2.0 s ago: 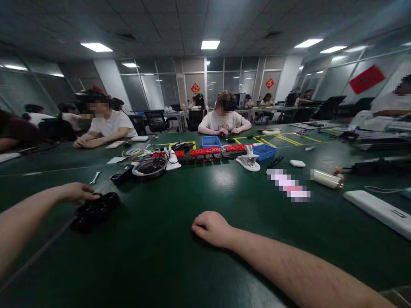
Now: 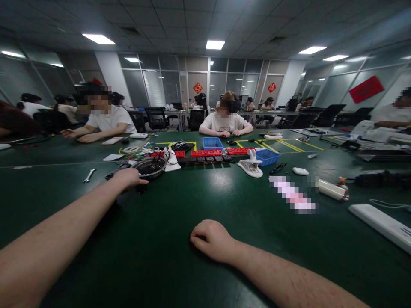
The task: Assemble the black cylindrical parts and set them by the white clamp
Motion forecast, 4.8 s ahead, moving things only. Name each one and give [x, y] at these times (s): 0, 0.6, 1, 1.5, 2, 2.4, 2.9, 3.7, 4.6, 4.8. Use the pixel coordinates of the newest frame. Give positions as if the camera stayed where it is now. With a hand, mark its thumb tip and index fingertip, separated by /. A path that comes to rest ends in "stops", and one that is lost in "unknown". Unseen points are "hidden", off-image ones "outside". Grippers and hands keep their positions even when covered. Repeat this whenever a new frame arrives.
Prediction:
black cylindrical part: hidden [181, 185] [209, 213] [208, 213] [209, 215] [207, 218] [212, 215] [210, 215] [208, 210] [208, 210]
left hand: [154, 181]/[138, 183] [190, 190]/[178, 188] [221, 224]/[213, 205] [212, 228]/[214, 199] [216, 232]/[208, 215] [213, 235]/[210, 217] [216, 231]/[209, 213] [213, 235]/[209, 208] [211, 220]/[207, 195] [209, 220]/[211, 199]
right hand: [193, 239]/[191, 242] [195, 235]/[192, 240] [226, 210]/[218, 201] [213, 225]/[205, 206] [206, 217]/[204, 210] [213, 217]/[202, 212] [210, 221]/[213, 209] [213, 222]/[215, 205] [213, 225]/[212, 200] [218, 222]/[210, 201]

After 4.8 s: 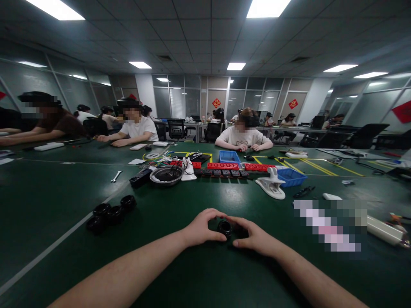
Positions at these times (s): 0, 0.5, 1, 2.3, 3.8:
left hand: [226, 241]/[228, 217] [228, 241]/[228, 222] [229, 239]/[229, 218] [229, 247]/[232, 227] [229, 245]/[228, 226]
right hand: [235, 245]/[226, 219] [226, 243]/[228, 233] [227, 247]/[225, 222] [233, 249]/[226, 235] [231, 247]/[232, 236]

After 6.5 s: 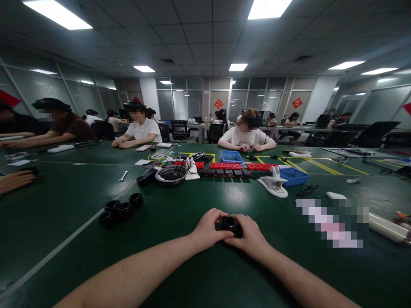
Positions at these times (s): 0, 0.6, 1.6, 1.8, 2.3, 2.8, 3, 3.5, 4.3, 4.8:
right hand: [227, 240]/[230, 223] [234, 245]/[233, 235] [235, 244]/[229, 231] [234, 244]/[231, 233] [228, 239]/[235, 230] [236, 244]/[230, 231] [235, 242]/[229, 231] [232, 243]/[234, 230] [235, 244]/[230, 232] [234, 245]/[233, 232]

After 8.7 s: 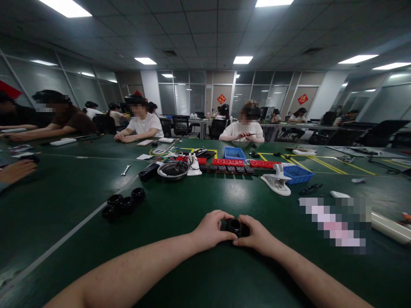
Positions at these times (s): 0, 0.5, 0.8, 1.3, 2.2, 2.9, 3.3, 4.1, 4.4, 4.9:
right hand: [234, 242]/[239, 231] [230, 239]/[234, 226] [237, 242]/[233, 232] [233, 242]/[240, 232] [240, 245]/[232, 231] [232, 244]/[231, 224] [238, 242]/[231, 229] [231, 243]/[231, 221] [237, 240]/[231, 229] [230, 238]/[235, 228]

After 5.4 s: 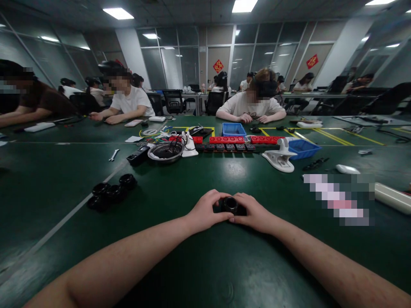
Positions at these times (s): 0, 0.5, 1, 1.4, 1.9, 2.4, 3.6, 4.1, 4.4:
right hand: [230, 221]/[227, 205] [233, 222]/[234, 212] [232, 222]/[228, 207] [234, 221]/[232, 210] [227, 221]/[233, 207] [234, 222]/[231, 212] [236, 225]/[228, 213] [229, 224]/[238, 214] [228, 225]/[231, 206]

